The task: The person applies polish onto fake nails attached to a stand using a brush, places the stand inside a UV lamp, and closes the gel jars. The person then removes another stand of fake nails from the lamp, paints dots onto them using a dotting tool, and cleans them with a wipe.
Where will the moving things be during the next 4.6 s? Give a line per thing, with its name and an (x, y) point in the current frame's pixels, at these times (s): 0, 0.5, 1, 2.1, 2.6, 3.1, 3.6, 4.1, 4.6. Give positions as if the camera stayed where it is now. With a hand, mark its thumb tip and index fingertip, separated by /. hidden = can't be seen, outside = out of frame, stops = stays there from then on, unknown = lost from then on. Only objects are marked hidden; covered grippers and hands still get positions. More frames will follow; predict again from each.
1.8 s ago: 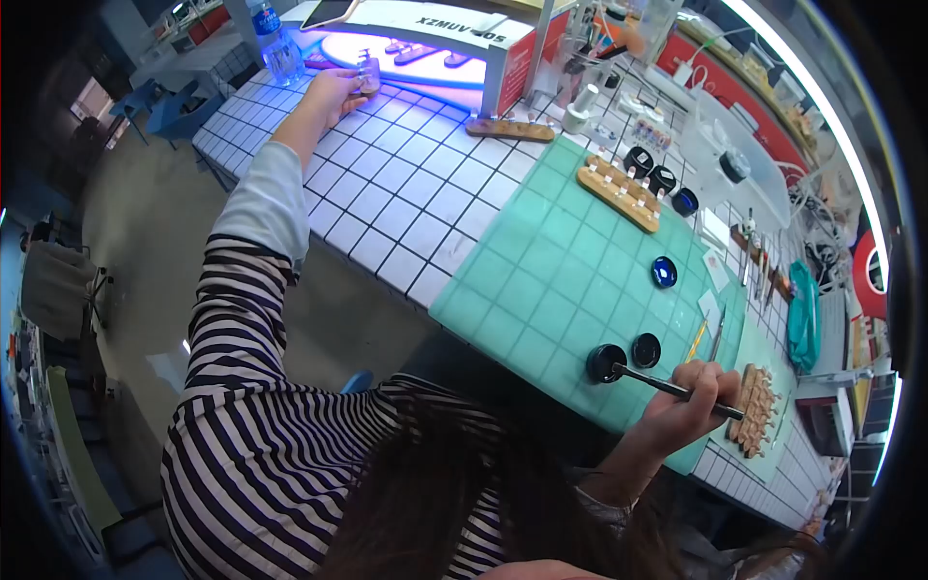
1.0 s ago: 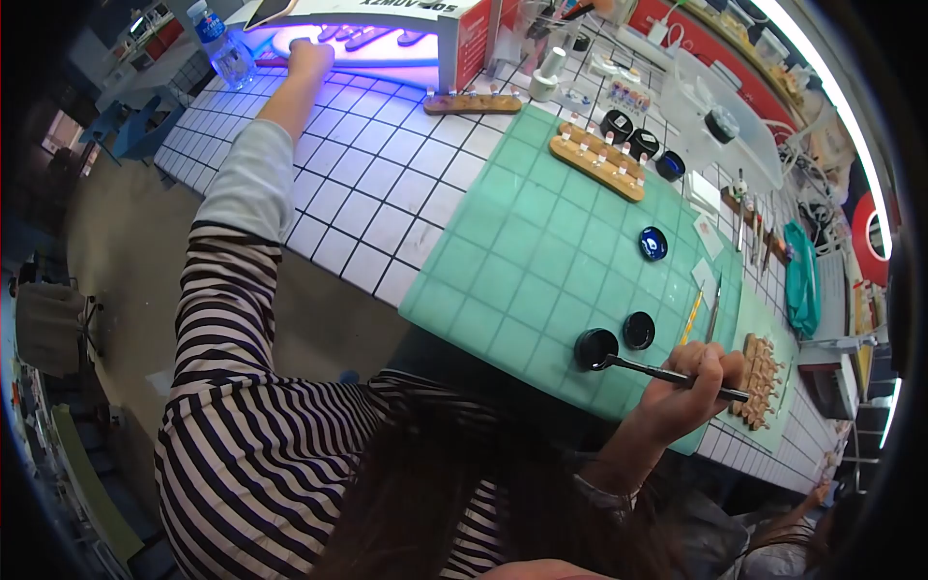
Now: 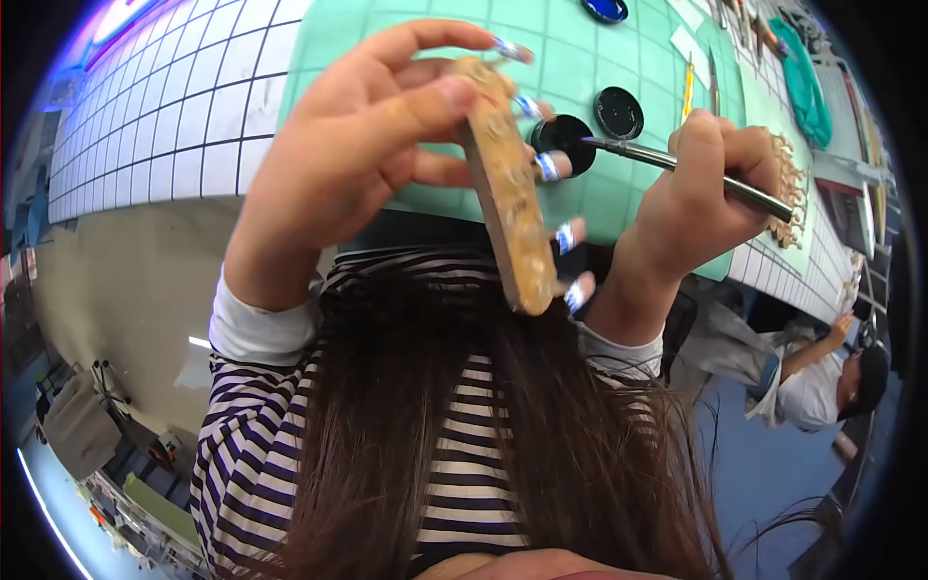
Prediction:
wooden stand with blue dotted fake nails: (505, 186) (513, 165) (530, 168) hidden hidden hidden hidden hidden hidden
black-handled gel brush: (687, 170) (683, 174) (685, 159) (669, 155) (668, 137) (675, 182) (665, 185) (669, 145) (676, 151)
left hand: (470, 72)/(494, 42) (509, 110)/(514, 70) (543, 136)/(536, 89) unknown
right hand: (693, 112)/(712, 175) (738, 139)/(732, 183) (745, 119)/(745, 173) (746, 122)/(749, 171) (735, 118)/(736, 169) (738, 118)/(748, 172) (738, 118)/(742, 163) (747, 126)/(745, 166) (750, 132)/(746, 175)

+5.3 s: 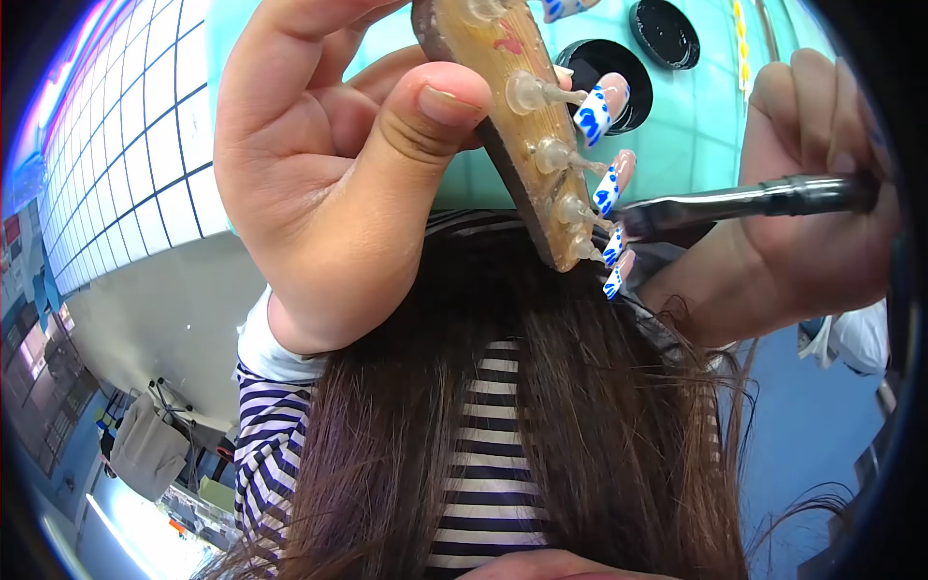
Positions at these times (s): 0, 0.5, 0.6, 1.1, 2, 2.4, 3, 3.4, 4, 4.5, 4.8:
wooden stand with blue dotted fake nails: hidden hidden hidden hidden hidden (507, 93) (504, 102) (488, 87) (467, 89) (458, 69) (459, 67)
black-handled gel brush: (761, 199) (764, 152) (763, 106) (763, 185) (775, 139) (773, 128) (784, 192) (775, 186) (775, 194) (807, 205) (789, 203)

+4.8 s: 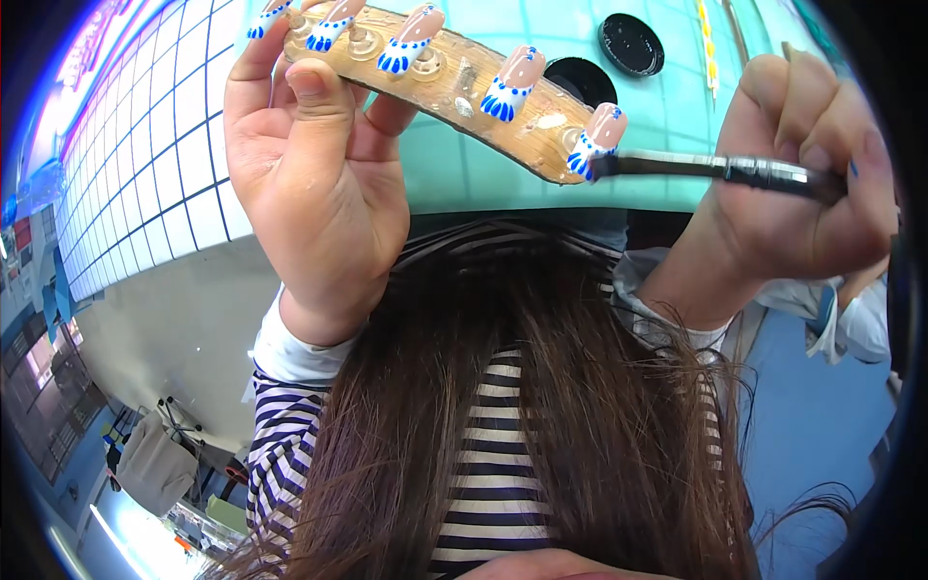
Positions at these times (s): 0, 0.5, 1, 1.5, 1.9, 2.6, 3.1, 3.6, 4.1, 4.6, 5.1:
wooden stand with blue dotted fake nails: (450, 84) (369, 57) (65, 122) hidden hidden hidden hidden hidden hidden hidden hidden
black-handled gel brush: (747, 171) (748, 106) (743, 101) (739, 96) (749, 103) (732, 101) (779, 61) (704, 105) (707, 141) hidden hidden
black gel jar: (576, 93) (576, 93) (576, 93) (576, 93) (576, 93) (576, 93) (576, 93) (583, 109) (571, 113) stops
left hand: (303, 65)/(286, 12) (267, 70)/(265, 2) (71, 143)/(66, 152) unknown

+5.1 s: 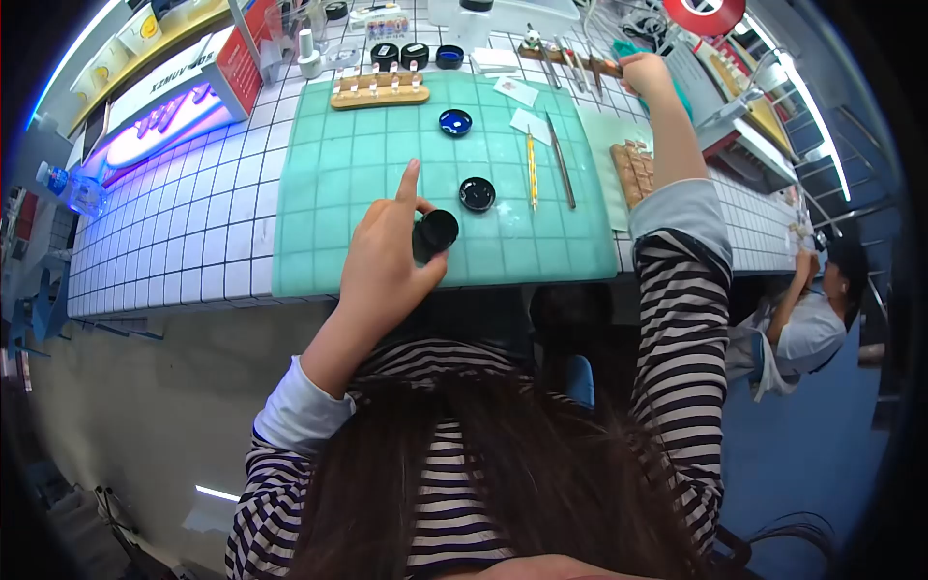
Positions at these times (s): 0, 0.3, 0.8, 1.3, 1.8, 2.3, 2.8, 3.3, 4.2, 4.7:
black gel jar: (436, 231) (437, 230) (438, 228) (414, 188) (296, 103) (279, 107) stops
black jar lid: (477, 194) (477, 194) (477, 194) (466, 192) (422, 118) (359, 102) (316, 94) stops
right hand: (622, 69)/(617, 66) (616, 67)/(614, 63) (578, 97)/(578, 82) (470, 207)/(475, 166) (417, 140)/(424, 100) (299, 115)/(293, 96) (272, 58)/(282, 29) unknown

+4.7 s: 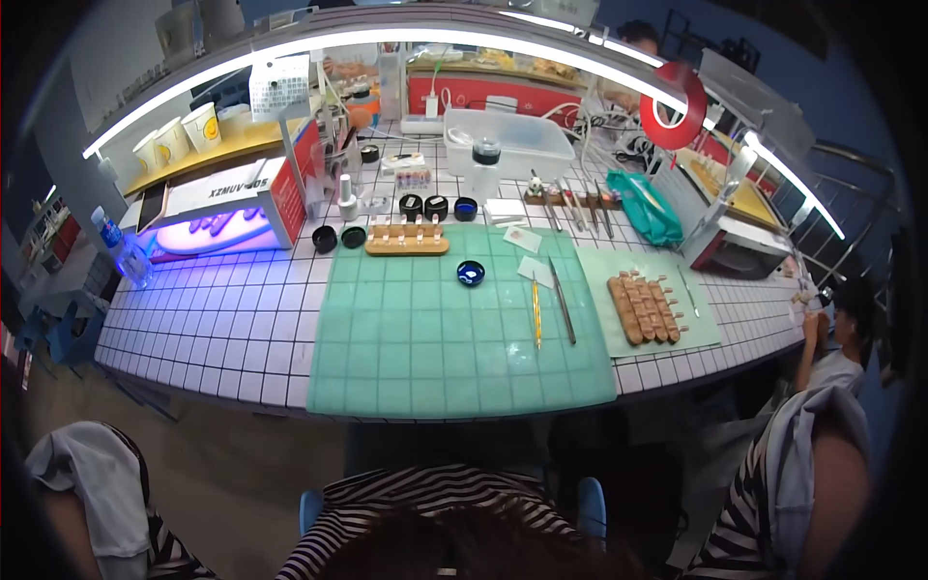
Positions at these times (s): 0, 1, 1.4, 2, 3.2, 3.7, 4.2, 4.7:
wooden stand with blue-tipped fake nails: hidden (210, 230) (215, 227) (204, 255) (393, 287) (444, 299) (412, 323) (390, 330)
yellow dotting tool: (536, 312) (536, 312) (536, 312) (536, 312) (539, 305) (577, 313) (525, 335) (525, 343)

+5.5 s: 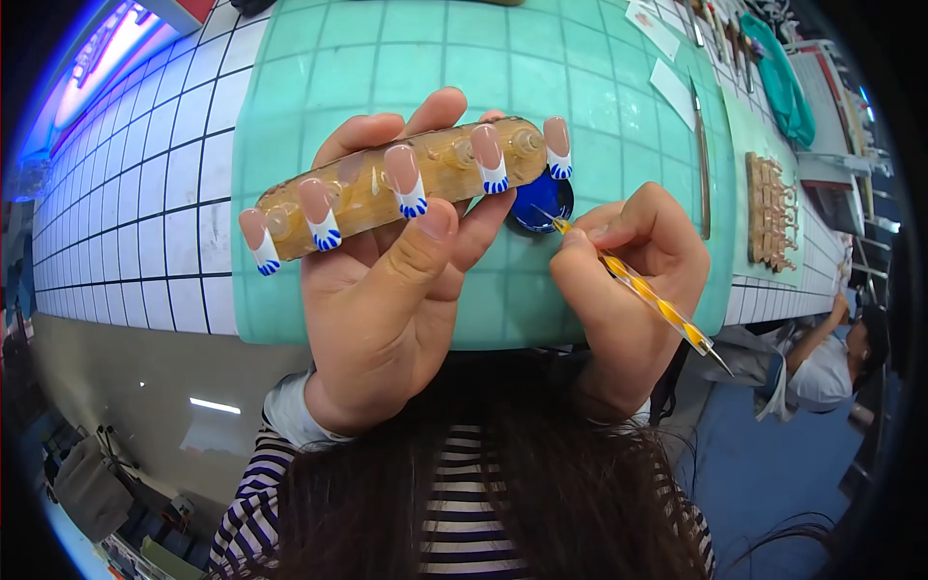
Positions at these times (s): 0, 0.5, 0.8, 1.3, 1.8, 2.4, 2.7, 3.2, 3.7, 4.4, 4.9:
wooden stand with blue-tipped fake nails: (402, 184) (442, 205) (454, 210) (457, 212) (457, 210) (455, 211) (456, 209) (419, 186) (394, 191) (431, 199) hidden
yellow dotting tool: (638, 287) (663, 305) (662, 295) (656, 286) (652, 284) (651, 289) (658, 286) (616, 289) (603, 291) (597, 312) (588, 291)
left hand: (422, 204)/(398, 105) (491, 240)/(435, 150) (495, 258)/(447, 174) (509, 267)/(443, 187) (510, 268)/(443, 186) (500, 268)/(441, 191) (498, 267)/(437, 190) (384, 214)/(395, 116) (355, 216)/(379, 116) (449, 255)/(425, 160) unknown
right hand: (569, 242)/(606, 250) (652, 311)/(705, 302) (666, 301)/(694, 298) (662, 295)/(686, 291) (659, 293)/(686, 287) (659, 299)/(684, 296) (676, 306)/(694, 300) (578, 267)/(627, 273) (551, 252)/(593, 261) (624, 342)/(650, 339) (617, 314)/(640, 320)

